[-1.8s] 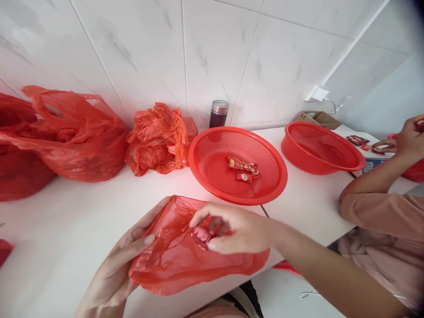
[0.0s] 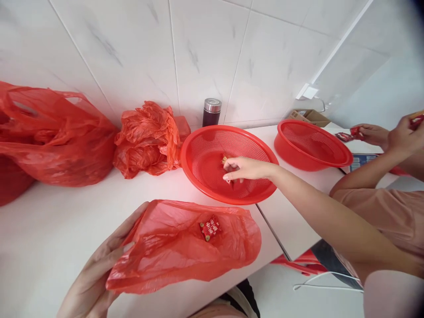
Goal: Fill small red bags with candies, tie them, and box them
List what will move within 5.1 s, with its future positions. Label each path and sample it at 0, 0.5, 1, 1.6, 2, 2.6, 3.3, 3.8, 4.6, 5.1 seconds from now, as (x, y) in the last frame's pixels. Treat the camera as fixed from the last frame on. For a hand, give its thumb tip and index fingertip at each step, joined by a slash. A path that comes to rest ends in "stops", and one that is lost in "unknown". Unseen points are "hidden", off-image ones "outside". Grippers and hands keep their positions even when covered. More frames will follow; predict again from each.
small red plastic bag: (185, 246) (191, 244) (188, 246) (178, 248) (187, 242) (188, 239) (188, 241) (186, 242) (175, 250) (174, 249)
small red candy with round logo: (231, 179) (188, 232) (188, 232) hidden hidden hidden hidden hidden hidden hidden
red and gold candy packet: (227, 163) (225, 160) (223, 155) (177, 234) (184, 233) (184, 233) (184, 233) (184, 233) (184, 233) (173, 228)
red candy packet with hexagon pattern: (242, 168) (242, 168) (242, 168) (242, 168) (240, 166) (210, 180) (172, 262) stops
small red candy with white circle: hidden hidden hidden hidden hidden hidden (242, 178) (221, 186) (183, 249) (191, 261)
left hand: (134, 246)/(143, 207) (142, 243)/(153, 207) (137, 240)/(147, 209) (145, 241)/(149, 207) (146, 239)/(148, 207) (144, 233)/(146, 206) (146, 237)/(147, 208) (145, 236)/(146, 207) (144, 237)/(145, 209) (142, 240)/(143, 212)
right hand: (223, 179)/(223, 178) (223, 167)/(220, 154) (227, 157)/(222, 150) (189, 253)/(164, 236) (239, 173)/(235, 157) (218, 182)/(203, 168) (245, 186)/(241, 181) (225, 180)/(211, 164) (188, 260)/(177, 231) (180, 230)/(173, 216)

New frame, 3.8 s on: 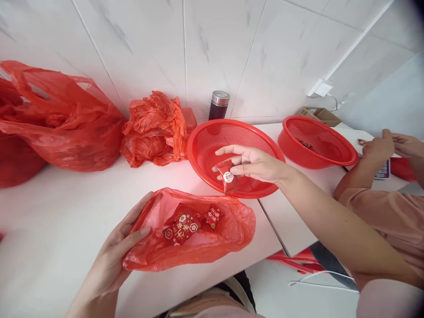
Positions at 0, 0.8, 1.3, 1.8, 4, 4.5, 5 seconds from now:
small red plastic bag: (190, 230) (179, 236) (178, 236) (180, 235) (49, 250) hidden (33, 227)
red and gold candy packet: (185, 214) (185, 214) (178, 215) (171, 218) hidden hidden hidden
small red candy with white circle: (228, 177) (186, 237) (194, 248) (194, 248) hidden hidden hidden
left hand: (151, 220)/(152, 194) (150, 222)/(151, 196) (148, 224)/(149, 199) (150, 225)/(135, 196) unknown
right hand: (232, 172)/(219, 155) (191, 247)/(180, 220) (183, 218)/(178, 205) (192, 220)/(182, 214) (191, 179)/(180, 182) (209, 165)/(183, 189) unknown

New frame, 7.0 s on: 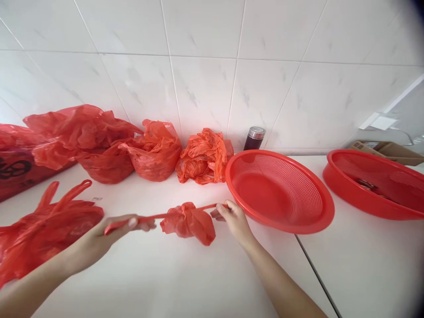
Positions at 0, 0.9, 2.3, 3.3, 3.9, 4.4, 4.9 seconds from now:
small red plastic bag: (189, 223) (189, 218) (187, 221) (188, 214) (190, 216) (168, 222) (64, 245)
right hand: (218, 204)/(222, 214) (206, 211)/(212, 209) (212, 215)/(210, 212) (219, 199)/(221, 208) (218, 197)/(219, 204) (219, 198)/(221, 194) (214, 202)/(216, 199)

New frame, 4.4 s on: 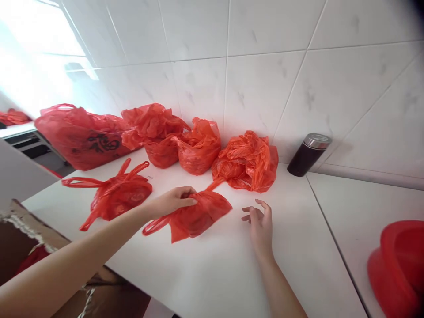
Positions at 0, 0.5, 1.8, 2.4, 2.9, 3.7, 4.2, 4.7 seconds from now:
small red plastic bag: (197, 214) (127, 204) (148, 194) stops
small red plastic bag: hidden hidden (255, 151) (287, 182) (316, 236) (299, 237) (294, 243) (259, 235)
left hand: (198, 200)/(198, 203) (128, 192)/(124, 186) (262, 182)/(263, 175) (255, 172)/(255, 166) (301, 227)/(298, 213) (251, 221)/(253, 213) (263, 223)/(258, 213) (225, 199)/(224, 198)
right hand: (252, 207)/(254, 202) (245, 210)/(247, 207) (269, 165)/(264, 159) outside/(416, 163) (347, 224)/(343, 192) outside (273, 232)/(268, 234) (283, 255)/(289, 247)

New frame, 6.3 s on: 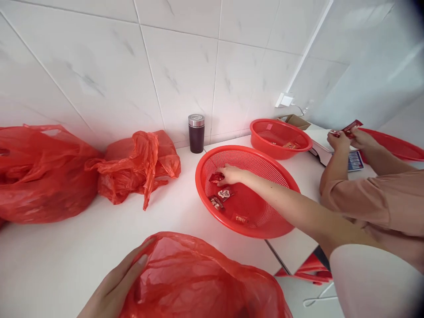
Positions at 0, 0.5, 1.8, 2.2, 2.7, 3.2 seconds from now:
small red plastic bag: (202, 283) (203, 258) (203, 261) (203, 261) (203, 262) (200, 262)
dark red candy packet with white label: (217, 178) (213, 164) (205, 238) (205, 238) (205, 238) hidden
small red candy with gold picture: hidden (207, 152) (181, 239) stops
bunch of dark red and orange candies: (221, 198) (221, 198) (222, 189) (225, 177) (219, 188) (196, 247)
left hand: (145, 252)/(155, 236) (146, 244)/(150, 230) (152, 251)/(158, 230) (154, 248)/(159, 230) stops
right hand: (218, 184)/(217, 172) (205, 164)/(202, 160) (278, 155)/(272, 158) (297, 142)/(293, 145) (243, 171)/(241, 167) (201, 257)/(195, 243)

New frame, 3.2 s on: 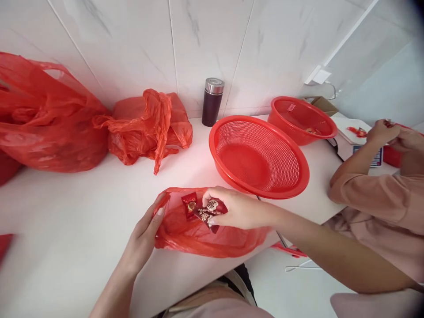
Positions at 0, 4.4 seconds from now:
small red plastic bag: (209, 227) (227, 224)
left hand: (164, 206)/(167, 194) (172, 210)/(169, 196)

